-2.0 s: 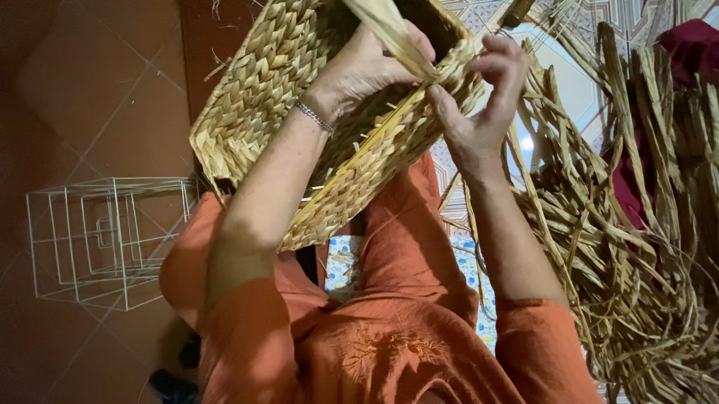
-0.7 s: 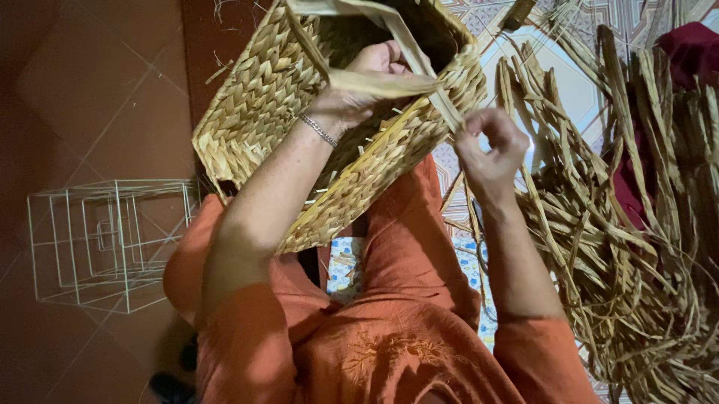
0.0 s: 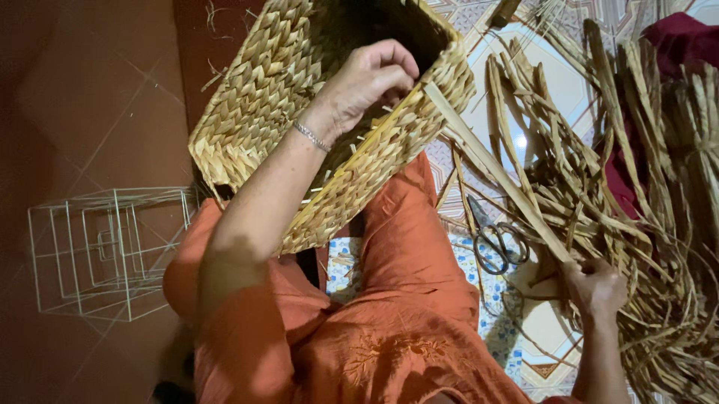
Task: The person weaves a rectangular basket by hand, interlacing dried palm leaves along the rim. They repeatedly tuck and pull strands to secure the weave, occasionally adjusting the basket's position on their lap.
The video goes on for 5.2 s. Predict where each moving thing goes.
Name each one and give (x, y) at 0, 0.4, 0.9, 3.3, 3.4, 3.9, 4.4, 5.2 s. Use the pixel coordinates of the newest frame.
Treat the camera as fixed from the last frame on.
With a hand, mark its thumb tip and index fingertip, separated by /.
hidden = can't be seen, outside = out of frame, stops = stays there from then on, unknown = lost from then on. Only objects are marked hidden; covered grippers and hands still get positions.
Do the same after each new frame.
long flat dried leaf strip: (500, 177) (475, 166) (467, 174) (341, 50) (337, 51) (339, 47) (335, 55) (340, 55)
left hand: (410, 77)/(414, 74) (441, 68)/(419, 61) (436, 71)/(418, 76) (132, 30)/(140, 34) (126, 38)/(116, 42) (325, 33)/(343, 37) (413, 84)/(395, 60) (410, 78)/(414, 62)
right hand: (569, 263)/(581, 264) (514, 176)/(521, 162) (433, 135)/(449, 157) (426, 90)/(485, 22) (427, 94)/(485, 24) (427, 95)/(484, 24) (420, 95)/(482, 28) (415, 98)/(433, 97)

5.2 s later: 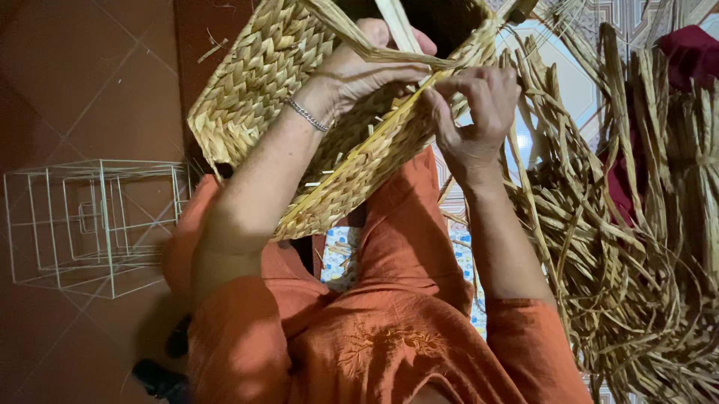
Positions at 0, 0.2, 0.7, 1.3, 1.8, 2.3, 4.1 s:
long flat dried leaf strip: (354, 37) (425, 43) (444, 165) (438, 176) (435, 142) (404, 152) (340, 40)
left hand: (425, 68)/(430, 52) (434, 67)/(439, 49) (422, 86)/(420, 59) (419, 86)/(410, 88) (409, 94)/(412, 95) (423, 87)/(417, 82) outside
right hand: (428, 90)/(447, 90) (438, 111)/(450, 122) (473, 243)/(472, 242) (448, 163)/(443, 144) (433, 153)/(435, 167) (414, 184)/(410, 191) (416, 111)/(504, 32)

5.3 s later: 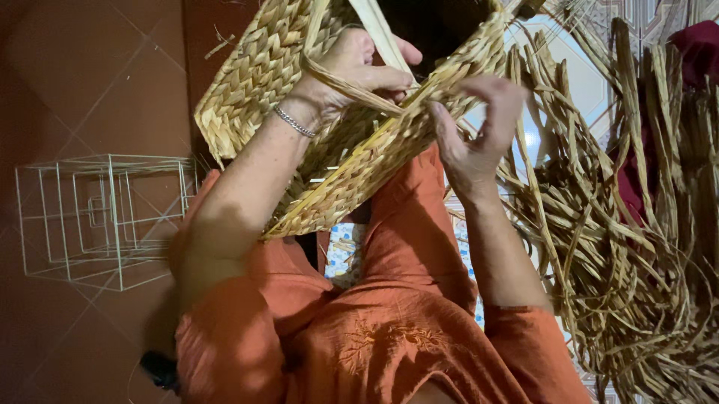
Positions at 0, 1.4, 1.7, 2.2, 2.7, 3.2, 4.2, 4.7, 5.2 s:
long flat dried leaf strip: (320, 67) (446, 166) (442, 166) (430, 133) (423, 143) (408, 163) hidden hidden (376, 44)
left hand: (410, 85)/(416, 62) (416, 78)/(424, 75) (416, 81)/(423, 83) (413, 97)/(423, 75) (411, 93)/(415, 96) (410, 106)/(407, 93) unknown
right hand: (427, 102)/(462, 82) (484, 249)/(489, 254) (490, 232)/(493, 225) (426, 140)/(439, 148) (420, 163)/(424, 175) (414, 183)/(412, 195) (418, 110)/(493, 41) stops

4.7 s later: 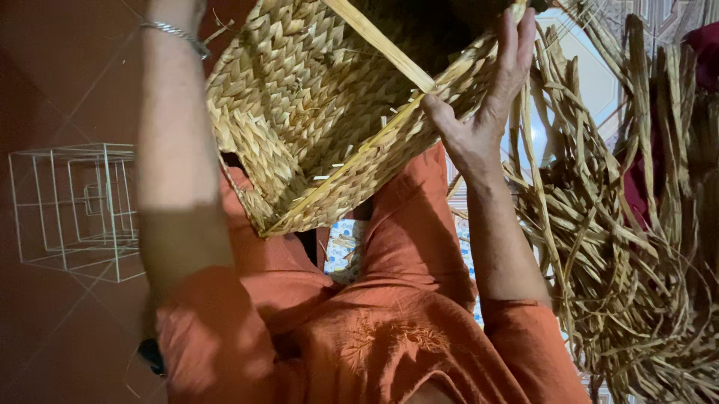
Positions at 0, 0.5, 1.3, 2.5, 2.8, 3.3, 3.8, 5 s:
long flat dried leaf strip: hidden (382, 36) (469, 35) (453, 168) (448, 158) (429, 132) (426, 148) (342, 43)
right hand: (425, 105)/(508, 36) (424, 104)/(510, 36) (419, 103)/(513, 35) (481, 247)/(484, 244) (463, 215)/(476, 189) (427, 143)/(439, 157) (419, 171)/(433, 185) (416, 105)/(502, 54)

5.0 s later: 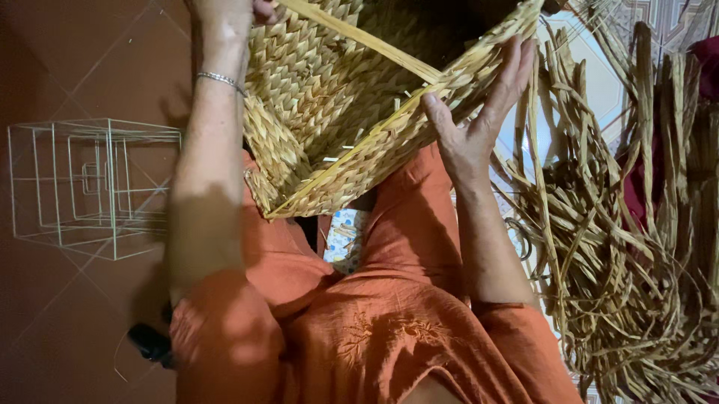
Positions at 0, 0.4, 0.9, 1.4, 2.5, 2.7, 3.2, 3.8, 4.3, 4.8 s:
long flat dried leaf strip: (354, 34) (348, 40) (377, 37) (386, 46) (392, 38) (389, 48) (442, 152) (441, 159) (425, 139) (412, 160)
left hand: outside outside/(231, 2) (391, 51)/(388, 60) (411, 86)/(408, 71) (414, 85)/(421, 73) (415, 88)/(420, 76) (427, 91)/(430, 81) (427, 88)/(434, 74) (406, 112)/(413, 92) (404, 118)/(413, 90)
right hand: (426, 98)/(514, 51) (424, 96)/(516, 54) (425, 98)/(514, 53) (427, 100)/(515, 53) (431, 103)/(443, 90) (428, 104)/(441, 106) (468, 211)/(475, 210) (452, 171)/(457, 144) (421, 160)/(431, 183) (407, 175)/(416, 197)

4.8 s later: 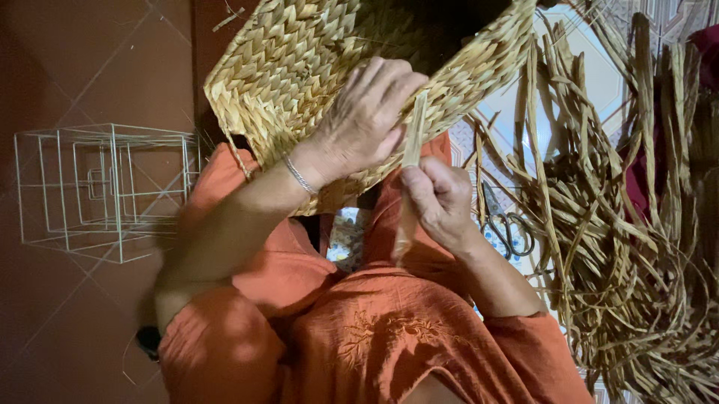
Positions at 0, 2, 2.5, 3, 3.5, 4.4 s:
long flat dried leaf strip: (412, 157) hidden (382, 49) (391, 48) (386, 48) (435, 162)
right hand: (408, 171)/(417, 194) (424, 119)/(423, 108) (422, 106)/(437, 107) (419, 107)/(432, 104) (417, 110)/(424, 113) (468, 206)/(474, 183)

